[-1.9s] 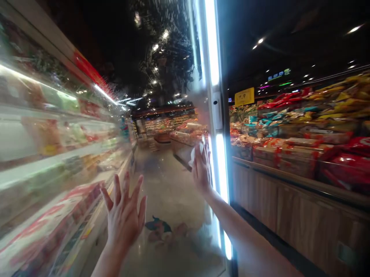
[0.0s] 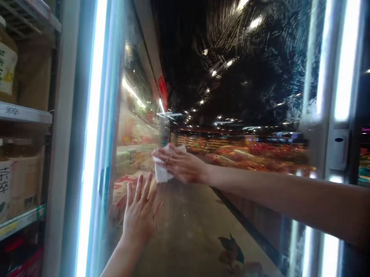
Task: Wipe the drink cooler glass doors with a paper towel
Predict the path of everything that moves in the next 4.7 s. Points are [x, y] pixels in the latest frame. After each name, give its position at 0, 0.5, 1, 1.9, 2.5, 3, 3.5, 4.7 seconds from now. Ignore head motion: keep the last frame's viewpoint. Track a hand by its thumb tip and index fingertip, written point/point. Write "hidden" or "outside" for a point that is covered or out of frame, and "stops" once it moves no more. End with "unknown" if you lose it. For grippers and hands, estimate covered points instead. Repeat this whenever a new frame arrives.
white paper towel: [165, 165] [148, 176] [143, 180] [206, 202] [242, 214] [295, 233] hidden [166, 242]
left hand: [158, 199]/[158, 178] [149, 222]/[144, 204] [146, 230]/[143, 213] [176, 237]/[183, 218] [192, 238]/[200, 219] [195, 255]/[204, 235] [196, 264]/[205, 239] [146, 245]/[148, 221]
right hand: [167, 165]/[152, 156] [151, 175]/[134, 169] [147, 182]/[132, 172] [207, 214]/[211, 196] [242, 224]/[253, 207] [286, 237]/[300, 222] unknown

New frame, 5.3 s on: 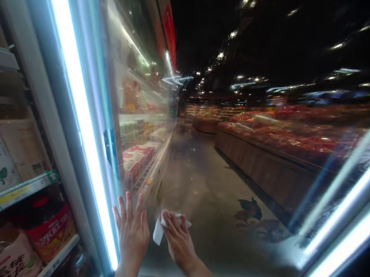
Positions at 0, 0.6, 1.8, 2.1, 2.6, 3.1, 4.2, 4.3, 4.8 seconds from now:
white paper towel: [163, 227] [193, 216] [313, 190] [316, 238] [263, 217] [219, 163] [147, 162] [148, 176] [120, 169]
left hand: [143, 212]/[141, 194] [169, 216]/[170, 199] [235, 210]/[250, 192] [228, 216]/[242, 198] [218, 204]/[228, 186] [180, 168]/[188, 150] [140, 181]/[134, 165] [139, 185]/[131, 170] [139, 194]/[128, 182]
right hand: [170, 223]/[157, 211] [201, 214]/[189, 201] [305, 203]/[328, 186] [305, 238]/[330, 225] [270, 212]/[270, 199] [226, 169]/[208, 160] [149, 171]/[138, 155] [151, 177]/[137, 170] [126, 167]/[111, 163]

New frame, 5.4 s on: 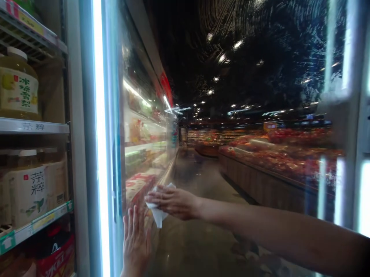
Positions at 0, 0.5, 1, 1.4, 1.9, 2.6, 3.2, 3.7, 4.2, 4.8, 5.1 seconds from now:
white paper towel: [158, 206] [187, 235] [221, 224] [253, 184] [304, 174] [212, 236] [205, 243] [189, 242] [180, 222] [210, 263] [271, 208]
left hand: [148, 226]/[143, 210] [172, 240]/[175, 223] [189, 233]/[193, 216] [204, 211]/[211, 194] [215, 207]/[225, 190] [188, 217]/[197, 201] [181, 220]/[187, 205] [166, 224]/[172, 208] [162, 233]/[162, 216] [172, 238]/[174, 222] [188, 243]/[194, 226]
right hand: [163, 207]/[149, 201] [192, 233]/[177, 222] [222, 219]/[217, 202] [254, 195]/[261, 177] [297, 188]/[314, 170] [221, 227]/[205, 219] [209, 231]/[194, 227] [198, 237]/[181, 230] [190, 224]/[177, 216] [223, 256]/[208, 247] [274, 218]/[270, 196]

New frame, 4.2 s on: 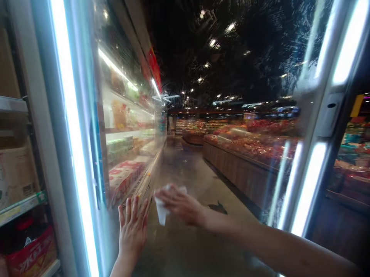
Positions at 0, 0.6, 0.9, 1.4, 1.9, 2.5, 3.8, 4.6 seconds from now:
white paper towel: [164, 204] [189, 234] [241, 185] [275, 192] [241, 193] [169, 206] [193, 166] [220, 173]
left hand: [147, 215]/[147, 200] [156, 218]/[158, 204] [171, 220]/[176, 206] [172, 221]/[175, 207] [174, 225]/[176, 209] [158, 223]/[158, 208] [159, 189]/[163, 174] [187, 168]/[194, 149]
right hand: [173, 205]/[161, 199] [200, 227]/[188, 221] [242, 193]/[241, 176] [266, 201]/[280, 188] [223, 205]/[218, 189] [174, 211]/[161, 201] [195, 178]/[183, 167] [226, 176]/[213, 169]

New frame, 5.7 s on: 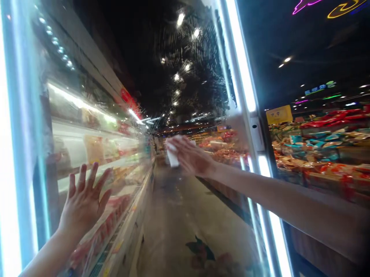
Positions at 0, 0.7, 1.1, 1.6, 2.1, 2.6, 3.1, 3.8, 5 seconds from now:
white paper towel: [174, 152] [131, 171] [121, 141] [102, 142] [93, 156] [124, 197] [157, 167] [217, 176] [229, 166]
left hand: [111, 189]/[110, 169] [113, 192]/[109, 173] [112, 195]/[100, 177] [94, 217]/[79, 200] [90, 236]/[73, 219] [88, 236]/[69, 219] [134, 219]/[130, 199] [181, 200]/[182, 179] [181, 203]/[183, 181]
right hand: [177, 160]/[164, 150] [136, 179]/[121, 170] [123, 151]/[113, 137] [104, 153]/[93, 140] [95, 164]/[83, 152] [133, 204]/[115, 200] [160, 176]/[149, 165] [215, 188]/[215, 170] [227, 172]/[234, 156]

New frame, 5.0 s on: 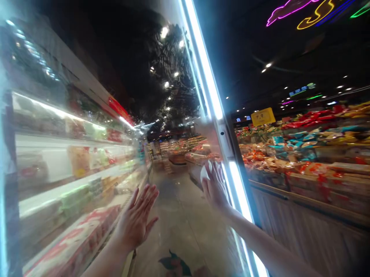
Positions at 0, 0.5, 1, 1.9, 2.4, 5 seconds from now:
white paper towel: [206, 174] [151, 141] [109, 146] [49, 184] [53, 198] outside
left hand: [158, 216]/[158, 193] [111, 190]/[103, 167] [87, 209]/[74, 186] [62, 263]/[42, 240] outside/[36, 263] outside
right hand: [205, 181]/[209, 164] [149, 152]/[144, 135] [110, 158]/[101, 145] [53, 194]/[36, 186] [59, 211]/[40, 203] outside/[220, 258]

